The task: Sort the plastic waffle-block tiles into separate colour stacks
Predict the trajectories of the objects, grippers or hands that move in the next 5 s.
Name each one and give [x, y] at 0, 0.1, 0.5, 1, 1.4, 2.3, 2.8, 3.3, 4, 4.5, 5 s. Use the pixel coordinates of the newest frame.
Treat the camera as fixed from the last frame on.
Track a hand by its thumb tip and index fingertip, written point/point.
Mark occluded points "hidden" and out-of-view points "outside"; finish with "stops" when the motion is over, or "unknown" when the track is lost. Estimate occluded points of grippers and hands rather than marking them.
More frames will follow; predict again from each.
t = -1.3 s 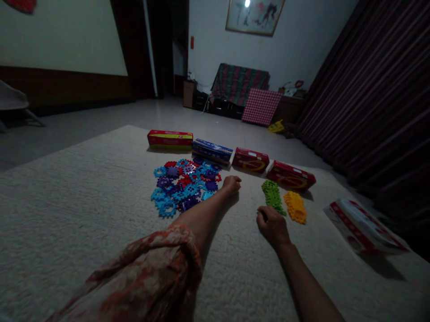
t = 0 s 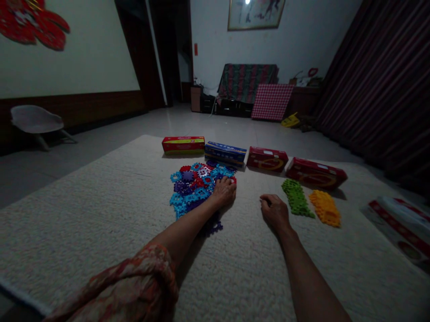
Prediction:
red perforated tile: [204, 171] [204, 171] [207, 169] [210, 167] [242, 187] hidden hidden hidden hidden hidden hidden
red open-frame tile: [233, 181] [233, 181] [233, 181] [233, 181] [233, 181] [248, 193] [246, 190] [247, 191] [253, 191] hidden hidden
red cut-out tile: hidden hidden hidden hidden hidden hidden hidden [207, 171] [238, 177] [249, 191] [252, 191]
left hand: [235, 190]/[235, 189] [235, 190]/[235, 190] [212, 168]/[215, 166] [209, 163]/[212, 162] [236, 173]/[238, 172] [241, 180]/[246, 176] [207, 173]/[207, 167] [207, 173]/[210, 171] [240, 179]/[238, 180] [247, 183]/[241, 190] [200, 165]/[201, 162]
right hand: [264, 200]/[260, 198] [264, 200]/[260, 198] [265, 200]/[260, 198] [265, 199]/[261, 198] [267, 199]/[263, 195] [263, 199]/[260, 191] [246, 198]/[244, 188] [246, 198]/[245, 190] [255, 197]/[252, 189] [249, 197]/[249, 185] [254, 193]/[254, 187]

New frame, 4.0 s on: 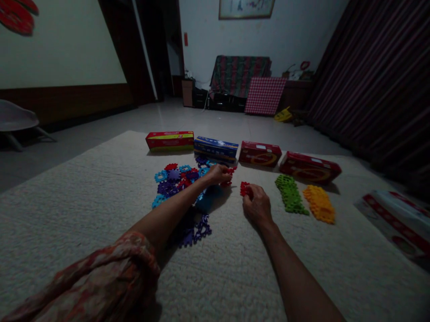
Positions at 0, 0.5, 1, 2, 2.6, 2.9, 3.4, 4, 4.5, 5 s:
red cut-out tile: [229, 174] [240, 190] [244, 189] [249, 191] [244, 189] stops
solid red tile: [171, 167] [171, 167] [169, 168] [233, 180] [232, 186] [232, 186] [232, 186] [232, 186] [232, 186] hidden
red waffle tile: hidden hidden hidden hidden hidden hidden hidden [184, 165] [188, 167] [210, 170]
left hand: [231, 176]/[229, 178] [238, 181]/[232, 189] [188, 162]/[189, 160] [233, 178]/[232, 174] [184, 176]/[190, 173] [182, 174]/[187, 174] [181, 175]/[186, 173] [182, 161]/[187, 161] [185, 162]/[191, 163] [190, 166]/[196, 164]
right hand: [247, 195]/[244, 187] [240, 196]/[240, 183] [246, 192]/[246, 185] [249, 190]/[257, 179] [243, 191]/[241, 182] [205, 186]/[200, 178] [198, 185]/[193, 176] [206, 170]/[206, 164] [206, 171]/[202, 163] [216, 168]/[213, 165]

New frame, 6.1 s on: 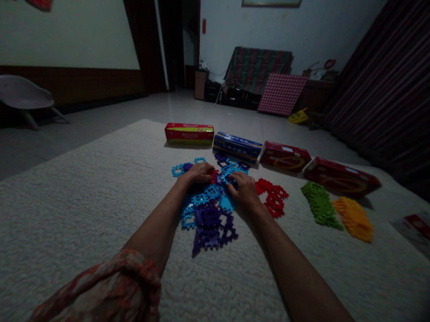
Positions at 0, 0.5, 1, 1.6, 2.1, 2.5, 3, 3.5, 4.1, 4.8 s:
red cut-out tile: [214, 175] [212, 175] [210, 172] [205, 165] [214, 177] [222, 181] [235, 171] [253, 176] [253, 177] [258, 179]
light blue cut-out tile: hidden hidden hidden hidden hidden hidden hidden [218, 179] [228, 177] [238, 177]
left hand: [209, 178]/[213, 176] [208, 179]/[212, 165] [206, 176]/[213, 164] [203, 162]/[200, 150] [214, 174]/[217, 164] [223, 175]/[224, 174] [208, 162]/[210, 160] [209, 173]/[211, 174] [221, 173]/[226, 168] [234, 183]/[237, 179]
right hand: [229, 184]/[227, 178] [228, 185]/[225, 180] [228, 185]/[225, 181] [228, 184]/[225, 180] [219, 186]/[222, 170] [220, 186]/[220, 177] [234, 177]/[236, 170] [252, 180]/[256, 166] [255, 179]/[251, 173] [250, 198]/[242, 189]

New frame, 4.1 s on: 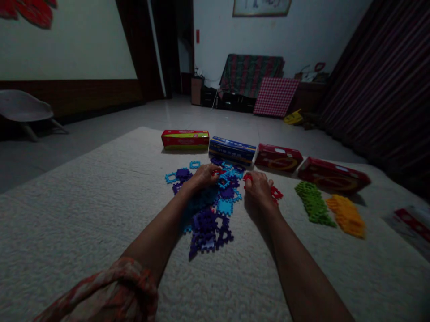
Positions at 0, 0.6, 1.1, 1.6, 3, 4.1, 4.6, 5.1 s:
light blue cut-out tile: [224, 179] [234, 178] [214, 170] [201, 170] [201, 170] [201, 170] hidden hidden
solid red tile: hidden [197, 188] [197, 188] [197, 188] [197, 186] [253, 200] stops
left hand: [217, 175]/[222, 171] [230, 184]/[233, 181] [215, 180]/[217, 178] unknown
right hand: [251, 179]/[246, 174] [246, 198]/[238, 190] [240, 199]/[233, 193] [241, 199]/[234, 194] [250, 196]/[243, 192] [268, 192]/[263, 182] [224, 209]/[217, 209] [215, 207]/[215, 207]

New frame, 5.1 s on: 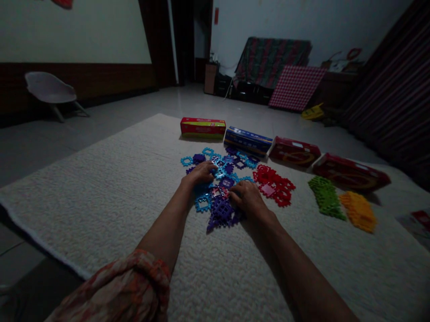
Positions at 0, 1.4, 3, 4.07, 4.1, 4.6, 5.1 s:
red open-frame tile: [219, 192] [223, 180] hidden hidden hidden hidden hidden
purple triangular tile: [212, 224] [212, 224] [228, 197] hidden hidden hidden hidden
left hand: [210, 178]/[219, 171] [209, 177]/[218, 170] [192, 159]/[192, 156] [191, 166]/[193, 163] [191, 167]/[194, 164] [210, 158]/[213, 156] unknown
right hand: [230, 192]/[229, 193] [228, 176]/[231, 179] [221, 204]/[228, 183] [189, 209]/[192, 190] [191, 207]/[192, 190] [227, 183]/[219, 174] [286, 184]/[286, 178]

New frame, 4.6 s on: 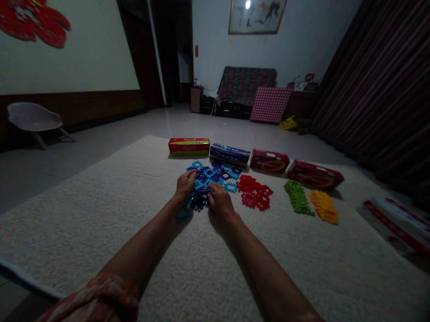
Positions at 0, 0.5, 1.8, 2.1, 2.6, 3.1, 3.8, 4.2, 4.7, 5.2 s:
bunch of red tiles: [255, 192] [254, 193] [253, 194] [253, 195] [255, 197] [256, 203] [252, 207] [256, 205] stops
right hand: [212, 195]/[205, 188] [264, 190]/[263, 185] [266, 189]/[264, 186] [266, 189]/[264, 186] [267, 189]/[265, 185] [267, 190]/[265, 185] [261, 193]/[261, 192] [271, 184]/[266, 190] [264, 182]/[266, 182] [264, 188]/[263, 186]

